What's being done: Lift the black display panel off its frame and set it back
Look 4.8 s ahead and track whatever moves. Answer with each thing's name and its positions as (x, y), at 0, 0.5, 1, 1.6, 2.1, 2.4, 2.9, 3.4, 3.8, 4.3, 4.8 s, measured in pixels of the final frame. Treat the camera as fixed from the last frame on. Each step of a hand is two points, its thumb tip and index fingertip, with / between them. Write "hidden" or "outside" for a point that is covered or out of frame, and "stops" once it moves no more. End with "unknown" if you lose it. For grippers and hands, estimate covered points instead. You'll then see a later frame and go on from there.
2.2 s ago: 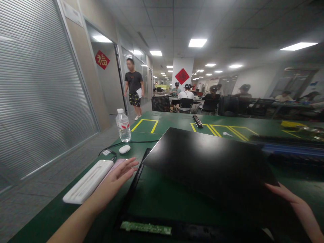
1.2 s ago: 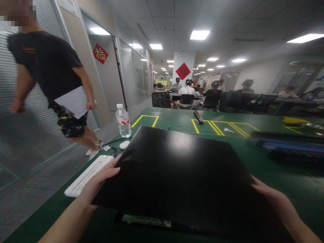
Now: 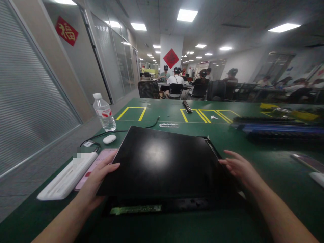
left hand: (124, 161)/(124, 148) (128, 162)/(130, 150) (130, 163)/(133, 152) (131, 162)/(132, 152) (131, 161)/(130, 149) (132, 162)/(130, 149) (132, 164)/(129, 150) (133, 165)/(130, 151) (133, 163)/(131, 151) (129, 166)/(129, 153) (129, 165)/(129, 153)

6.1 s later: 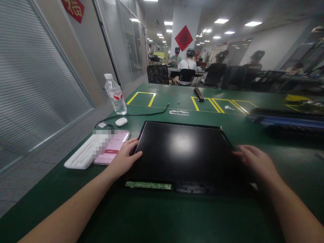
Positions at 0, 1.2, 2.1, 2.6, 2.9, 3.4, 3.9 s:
left hand: (142, 151)/(142, 143) (143, 167)/(149, 148) (135, 177)/(152, 158) (135, 175)/(152, 159) (139, 172)/(148, 155) (136, 156)/(143, 149) (134, 155)/(141, 147)
right hand: (238, 146)/(237, 149) (238, 148)/(237, 150) (238, 148)/(236, 150) (239, 148)/(237, 149) (238, 149)/(237, 149) (239, 157)/(237, 155) unknown

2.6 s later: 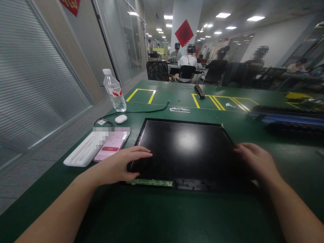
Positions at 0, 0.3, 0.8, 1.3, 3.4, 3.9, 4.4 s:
left hand: (136, 172)/(153, 157) (140, 169)/(149, 152) (136, 153)/(143, 146) (134, 153)/(141, 145) (134, 151)/(142, 143) (135, 149)/(143, 135) (138, 147)/(138, 135)
right hand: (239, 146)/(237, 147) (239, 146)/(238, 147) (239, 155)/(237, 153) unknown

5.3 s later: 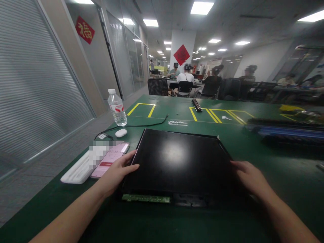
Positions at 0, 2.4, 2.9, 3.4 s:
black display panel: (182, 163) (189, 158) (237, 149) (269, 164)
left hand: (143, 164)/(142, 151) (132, 154)/(139, 140) (142, 169)/(147, 153) (144, 217)/(159, 179)
right hand: (237, 170)/(228, 164) (244, 165)/(242, 160) (266, 164)/(274, 160) (286, 168)/(297, 166)

